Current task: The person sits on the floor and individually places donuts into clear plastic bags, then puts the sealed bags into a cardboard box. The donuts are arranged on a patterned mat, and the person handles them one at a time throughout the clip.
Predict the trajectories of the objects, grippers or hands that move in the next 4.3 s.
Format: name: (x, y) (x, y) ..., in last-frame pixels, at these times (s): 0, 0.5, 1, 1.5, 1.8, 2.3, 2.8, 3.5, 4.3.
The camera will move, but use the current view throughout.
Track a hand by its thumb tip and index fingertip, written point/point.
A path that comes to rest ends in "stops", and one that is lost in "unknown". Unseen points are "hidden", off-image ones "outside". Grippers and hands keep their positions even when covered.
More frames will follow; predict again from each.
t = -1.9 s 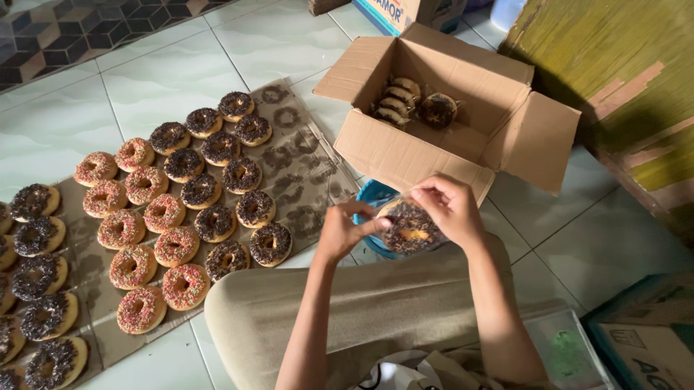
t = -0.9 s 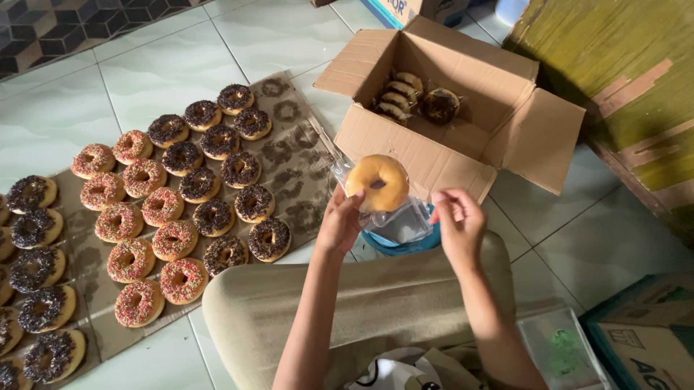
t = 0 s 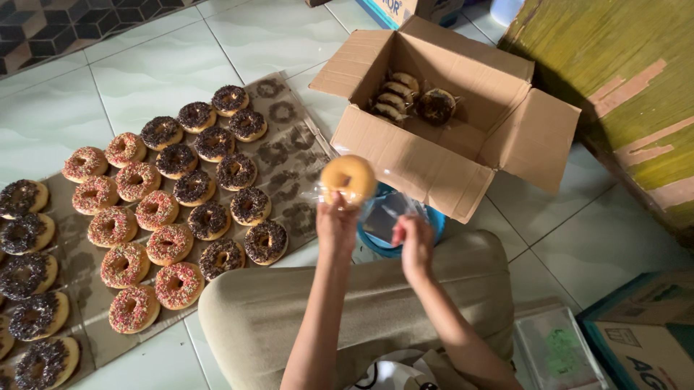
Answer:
chocolate sprinkle donut: (347, 181) (348, 180) (366, 184) (401, 234) (373, 240) (372, 226) (368, 222) (317, 170) (312, 185)
clear plastic bag: (346, 184) (342, 182) (362, 188) (402, 239) (372, 243) (371, 229) (369, 225) (272, 195) (367, 231)
left hand: (339, 192)/(334, 178) (345, 202)/(333, 174) (328, 196)/(346, 179) (401, 242)/(392, 193) (339, 230)/(400, 204) (370, 241)/(381, 186) (371, 246)/(363, 176) (277, 206)/(240, 169) (354, 220)/(349, 203)
right hand: (407, 218)/(400, 229) (374, 245)/(379, 246) (370, 217)/(372, 214) (401, 192)/(402, 192) (453, 171)/(448, 169) (410, 203)/(397, 199) (392, 212)/(380, 216) (336, 175)/(327, 176) (368, 215)/(363, 212)

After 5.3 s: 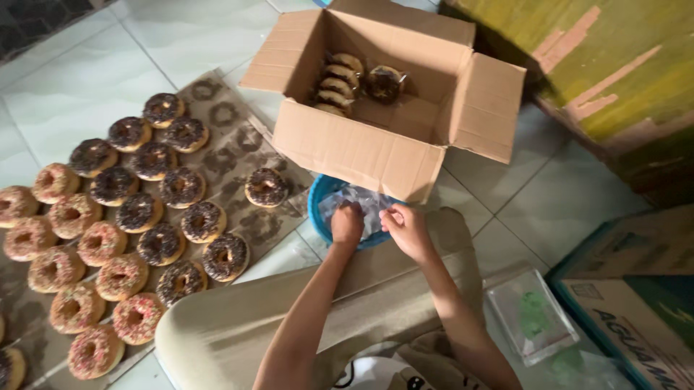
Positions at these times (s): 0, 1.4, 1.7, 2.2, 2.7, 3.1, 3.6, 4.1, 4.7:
chocolate sprinkle donut: (267, 187) (267, 187) (267, 187) (267, 187) (267, 187) (267, 187) (267, 187) (264, 182) (266, 167)
clear plastic bag: (361, 211) (334, 266) (319, 263) (309, 247) (327, 237) (316, 229) (227, 201) stops
left hand: (361, 211)/(359, 211) (328, 211)/(336, 220) (322, 216)/(327, 226) (320, 272)/(298, 248) (310, 207)/(329, 189) (283, 205)/(294, 191) (194, 182)/(205, 181) (175, 187)/(200, 184) (180, 191)/(206, 189)
right hand: (379, 211)/(383, 213) (346, 222)/(337, 232) (340, 242)/(323, 247) (356, 229)/(296, 228) (327, 217)/(304, 197) (278, 267)/(289, 206) (265, 238)/(266, 219) (262, 202)/(285, 170) (252, 184)/(288, 154)

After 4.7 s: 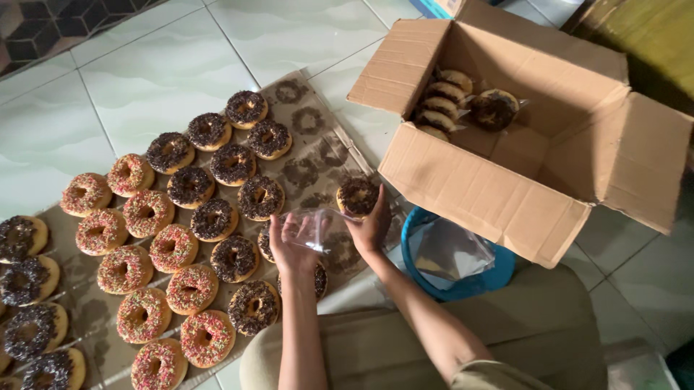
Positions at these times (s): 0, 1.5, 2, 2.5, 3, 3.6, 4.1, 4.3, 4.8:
chocolate sprinkle donut: (358, 197) (438, 274) (423, 260) (404, 252) (405, 253) (434, 229) (413, 256) (417, 258) (385, 248)
clear plastic bag: (313, 230) (441, 289) (430, 273) (420, 265) (418, 264) (437, 238) (421, 268) (424, 270) (389, 254)
left hand: (273, 219)/(294, 215) (404, 266)/(406, 237) (414, 268)/(417, 251) (402, 267)/(402, 246) (403, 261)/(402, 244) (388, 257)/(398, 243) (364, 260)/(421, 237) (372, 261)/(425, 236) (344, 258)/(384, 230)
right hand: (339, 213)/(383, 185) (438, 318)/(499, 265) (441, 305)/(490, 258) (473, 285)/(443, 269) (470, 274)/(441, 270) (473, 278)/(464, 253) (446, 331)/(462, 327) (442, 338)/(442, 322) outside

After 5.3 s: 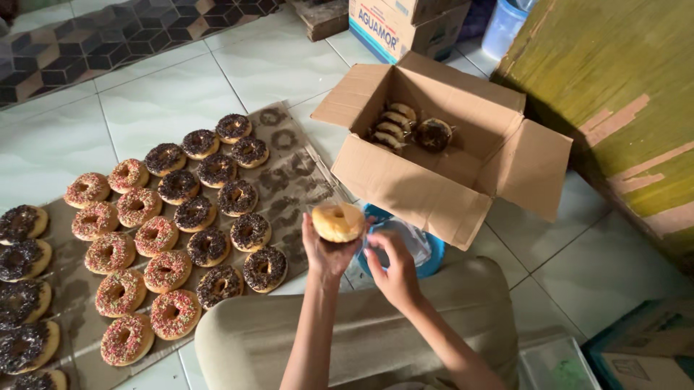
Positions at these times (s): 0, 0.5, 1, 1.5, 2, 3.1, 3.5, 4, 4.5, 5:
chocolate sprinkle donut: (337, 221) (386, 252) (381, 247) (378, 237) (414, 244) (451, 135) (430, 137) (423, 138) (422, 145) (422, 145)
clear plastic bag: (339, 221) (385, 248) (381, 243) (378, 234) (410, 243) (450, 133) (429, 135) (422, 137) (422, 145) (422, 145)
clear plastic bag: hidden hidden hidden hidden hidden hidden hidden (392, 251) (388, 237) (370, 236)
left hand: (303, 215)/(340, 204) (354, 234)/(363, 236) (352, 222)/(352, 223) (350, 216)/(348, 217) (347, 218)/(342, 217) (373, 216)/(371, 212) (394, 255)/(394, 231) (392, 248)/(392, 240) (394, 256)/(395, 254) (370, 242)/(364, 241)
right hand: (367, 251)/(372, 242) (398, 220)/(401, 220) (410, 235)/(407, 231) (411, 227)/(403, 218) (435, 210)/(430, 212) (443, 145)/(457, 132) (423, 138)/(420, 124) (422, 133)/(425, 109) (425, 150)/(430, 137) (390, 247)/(387, 239)

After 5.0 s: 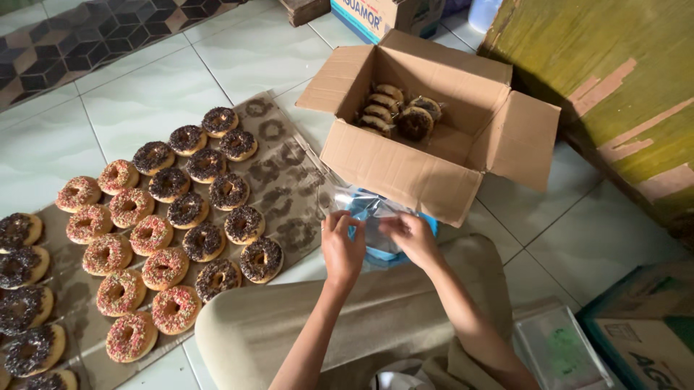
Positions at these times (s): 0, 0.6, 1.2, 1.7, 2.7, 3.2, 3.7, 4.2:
chocolate sprinkle donut: (239, 145) (239, 145) (239, 145) (239, 145) (239, 145) (237, 142) (306, 193) (342, 202)
clear plastic bag: (363, 219) (384, 249) (378, 269) (343, 255) (247, 182) (234, 174) (242, 168) (296, 201)
left hand: (362, 225)/(357, 224) (370, 227)/(356, 214) (366, 216)/(368, 228) (366, 228)/(375, 226) (214, 162)/(232, 167) (200, 162)/(227, 164) (200, 170)/(229, 169) (254, 194)/(274, 183)
right hand: (384, 228)/(381, 220) (383, 234)/(377, 230) (412, 223)/(399, 243) (373, 243)/(327, 234) (311, 198)/(317, 182) (237, 163)/(253, 129) (303, 206)/(327, 176) (345, 219)/(372, 175)

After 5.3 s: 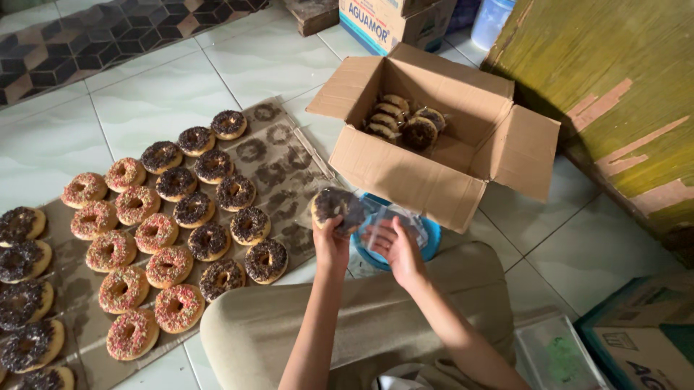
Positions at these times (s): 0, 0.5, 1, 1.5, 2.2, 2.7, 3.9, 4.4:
chocolate sprinkle donut: (337, 209) (345, 215) (356, 217) (348, 216) (324, 198) (367, 224) (372, 217) (371, 211)
clear plastic bag: (349, 216) (345, 220) (355, 222) (349, 220) (324, 197) (366, 223) (371, 214) (370, 209)
left hand: (338, 221)/(327, 197) (316, 218)/(337, 214) (321, 208)/(351, 199) (317, 209)/(350, 203) (287, 200)/(324, 185) (338, 214)/(342, 213) (338, 194)/(338, 196) (336, 190)/(334, 193)
right hand: (396, 220)/(381, 222) (362, 243)/(364, 242) (358, 260)/(361, 257) (350, 273)/(357, 272) (357, 226)/(358, 216) (377, 203)/(380, 205) (402, 210)/(395, 201) (402, 203)/(393, 193)

